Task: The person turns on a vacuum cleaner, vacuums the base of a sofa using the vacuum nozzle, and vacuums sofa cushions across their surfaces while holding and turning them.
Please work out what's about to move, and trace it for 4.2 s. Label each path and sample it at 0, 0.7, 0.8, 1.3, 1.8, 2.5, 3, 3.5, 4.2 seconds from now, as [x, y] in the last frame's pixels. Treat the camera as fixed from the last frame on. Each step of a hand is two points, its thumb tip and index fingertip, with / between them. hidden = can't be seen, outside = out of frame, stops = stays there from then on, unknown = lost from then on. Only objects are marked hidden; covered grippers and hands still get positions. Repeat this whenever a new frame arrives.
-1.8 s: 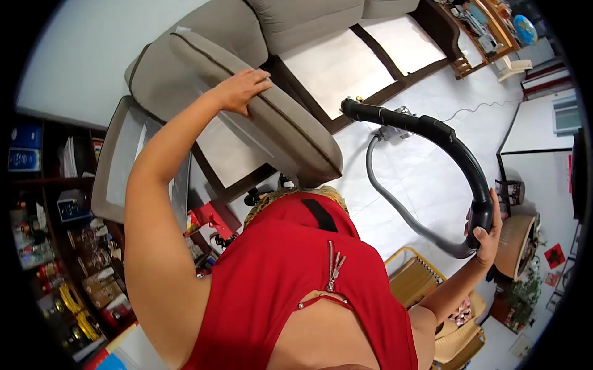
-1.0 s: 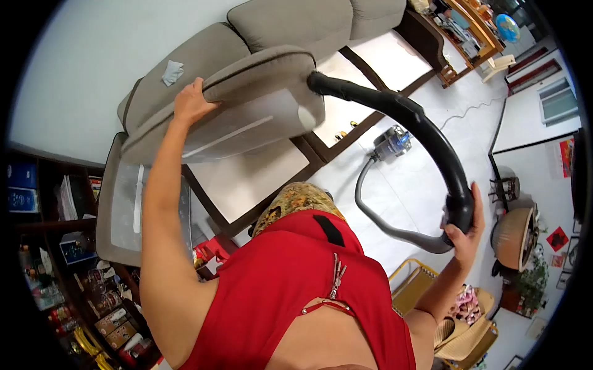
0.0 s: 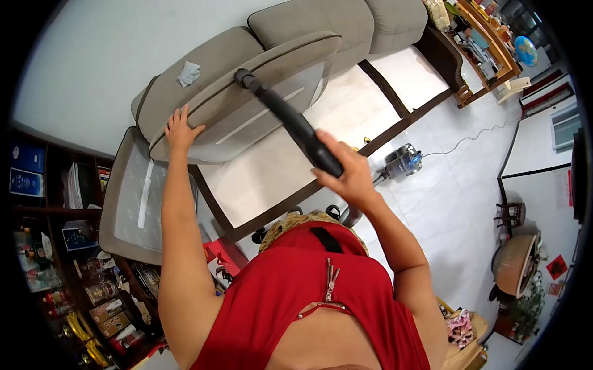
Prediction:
grey sofa seat cushion: [250, 100] [245, 99] [246, 99] [251, 98] [245, 91] [228, 83] [219, 88] stops
black vacuum wand with brush nozzle and hose: [287, 117] [296, 95] [331, 79] [348, 73] [306, 82] [224, 74] [218, 71] [275, 59] [218, 85]
left hand: [201, 129]/[186, 104] [201, 125]/[187, 101] [198, 125]/[185, 103] [192, 132]/[183, 110] [188, 120]/[180, 99] [181, 101]/[171, 82] [164, 117]/[143, 107] [181, 162]/[163, 157] [180, 160]/[166, 161]
right hand: [317, 172]/[321, 131] [325, 159]/[334, 122] [351, 140]/[364, 109] [368, 130]/[381, 97] [332, 138]/[340, 101] [252, 118]/[253, 82] [254, 125]/[255, 88] [298, 112]/[307, 76] [254, 127]/[249, 91]

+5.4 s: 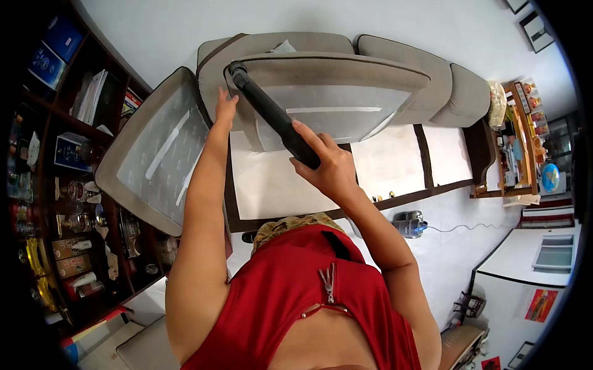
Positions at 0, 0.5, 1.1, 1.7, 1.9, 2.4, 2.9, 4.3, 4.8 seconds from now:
grey sofa seat cushion: [324, 100] [324, 100] [325, 99] [324, 95] [325, 94] [332, 92] [340, 94] [342, 101] [339, 100]
black vacuum wand with brush nozzle and hose: [271, 111] [276, 114] [367, 106] [381, 109] [364, 110] [370, 121] [445, 135] [431, 147] [447, 138]
left hand: [238, 96]/[220, 88] [227, 91]/[215, 78] [232, 79]/[232, 60] [227, 77]/[231, 58] [229, 76]/[232, 57] [234, 88]/[227, 70] [262, 114]/[251, 102] [305, 78]/[303, 53] [306, 79]/[305, 52]
right hand: [297, 163]/[298, 123] [303, 172]/[307, 127] [372, 171]/[393, 140] [381, 165]/[401, 143] [365, 172]/[386, 147] [380, 174]/[392, 154] [430, 171]/[449, 159] [420, 174]/[429, 168] [433, 160]/[441, 158]

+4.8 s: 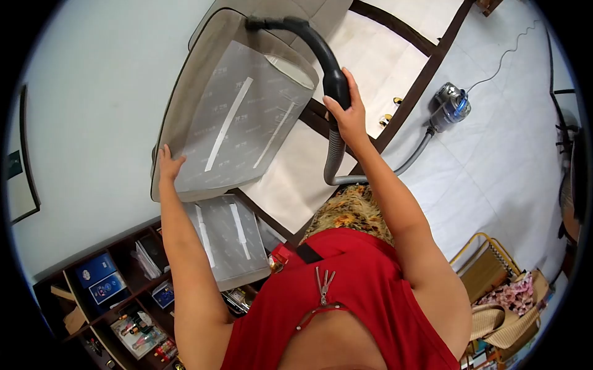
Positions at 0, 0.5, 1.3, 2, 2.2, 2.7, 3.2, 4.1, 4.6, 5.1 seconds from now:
grey sofa seat cushion: [232, 116] [231, 115] [229, 118] [221, 128] stops
black vacuum wand with brush nozzle and hose: [315, 43] [330, 68] [288, 31] [199, 169] [181, 208] [168, 243] [172, 258] [191, 239] [188, 233] [199, 240]
left hand: [185, 157]/[164, 143] [185, 156]/[164, 142] [187, 158]/[165, 144] [203, 185]/[216, 166] [181, 223]/[183, 202] [177, 253]/[170, 236] [183, 266]/[173, 255] [209, 252]/[200, 244] [204, 245]/[195, 234] [211, 251]/[205, 238]
right hand: [325, 99]/[343, 70] [341, 121]/[357, 94] [312, 108]/[331, 66] [248, 215]/[239, 181] [227, 241]/[211, 218] [209, 263]/[186, 256] [210, 273]/[188, 267] [238, 249]/[219, 249] [236, 236]/[213, 237] [245, 247]/[222, 245]

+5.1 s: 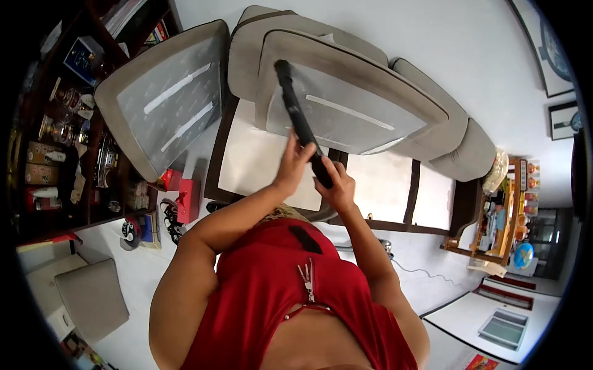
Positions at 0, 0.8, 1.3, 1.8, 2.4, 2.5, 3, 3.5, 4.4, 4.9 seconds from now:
black vacuum wand with brush nozzle and hose: [297, 118] [267, 101] [266, 135] [257, 127] [248, 121] [248, 121] [248, 109] [259, 96] [269, 104] [272, 119]
left hand: [311, 145]/[300, 125] [274, 122]/[274, 111] [274, 146]/[271, 140] [260, 137]/[261, 132] [260, 132]/[256, 129] [258, 131]/[257, 131] [260, 118]/[258, 117] [275, 114]/[268, 100] [284, 126]/[279, 111] [287, 140]/[281, 127]
right hand: [316, 179]/[322, 157] [291, 156]/[286, 135] [282, 180]/[282, 156] [270, 171]/[269, 145] [270, 167]/[262, 145] [271, 166]/[262, 144] [269, 159]/[263, 134] [278, 162]/[276, 136] [284, 172]/[284, 148] [286, 185]/[289, 161]

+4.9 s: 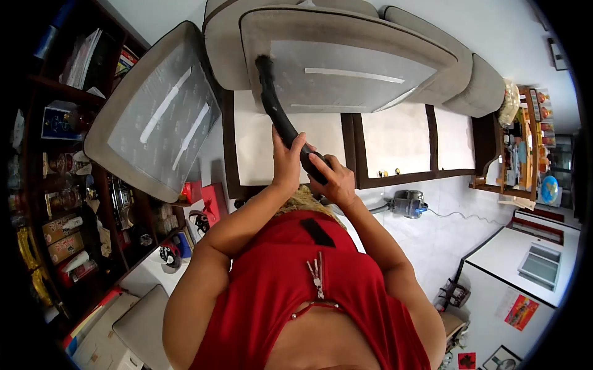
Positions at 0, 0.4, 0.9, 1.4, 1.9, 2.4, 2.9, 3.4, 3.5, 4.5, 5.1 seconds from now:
grey sofa seat cushion: [345, 65] [345, 65] [345, 65] [345, 65] [347, 63] [352, 63] [354, 65] stops
black vacuum wand with brush nozzle and hose: [278, 115] [272, 103] [295, 92] [343, 114] [365, 117] [423, 125] [383, 123] [398, 135] [383, 136] [368, 148] [360, 149]
left hand: [303, 135]/[291, 121] [301, 130]/[289, 113] [326, 129]/[313, 106] [277, 41]/[270, 19] [279, 23]/[290, 2] stops
right hand: [313, 178]/[311, 155] [315, 171]/[310, 148] [323, 166]/[333, 143] [351, 168]/[363, 148] [354, 167]/[374, 152] [393, 148]/[407, 148] [355, 164]/[375, 157] [370, 159]/[381, 157] [355, 165]/[368, 161] [348, 175]/[359, 171] [345, 167]/[353, 165]

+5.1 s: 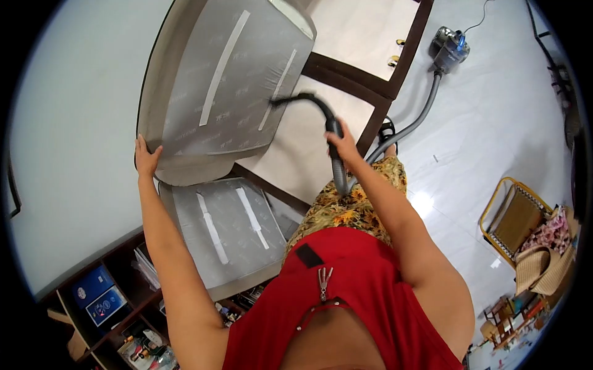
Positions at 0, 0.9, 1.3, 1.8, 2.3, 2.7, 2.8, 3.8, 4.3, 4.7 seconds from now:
grey sofa seat cushion: [222, 72] [209, 72] [207, 72] [209, 68] [203, 69] [203, 71] hidden hidden [188, 86] [186, 97]
black vacuum wand with brush nozzle and hose: [318, 103] [262, 86] outside [231, 12] [195, 39] outside [179, 1] [242, 51] [167, 31] [135, 164]
right hand: [326, 136]/[335, 118] [293, 149]/[304, 113] [270, 38]/[295, 10] [262, 95]/[280, 48] [240, 96]/[237, 43] [222, 43]/outside [219, 57]/[221, 2] [265, 119]/[280, 74] [215, 101]/[214, 39] [198, 203]/[154, 165]

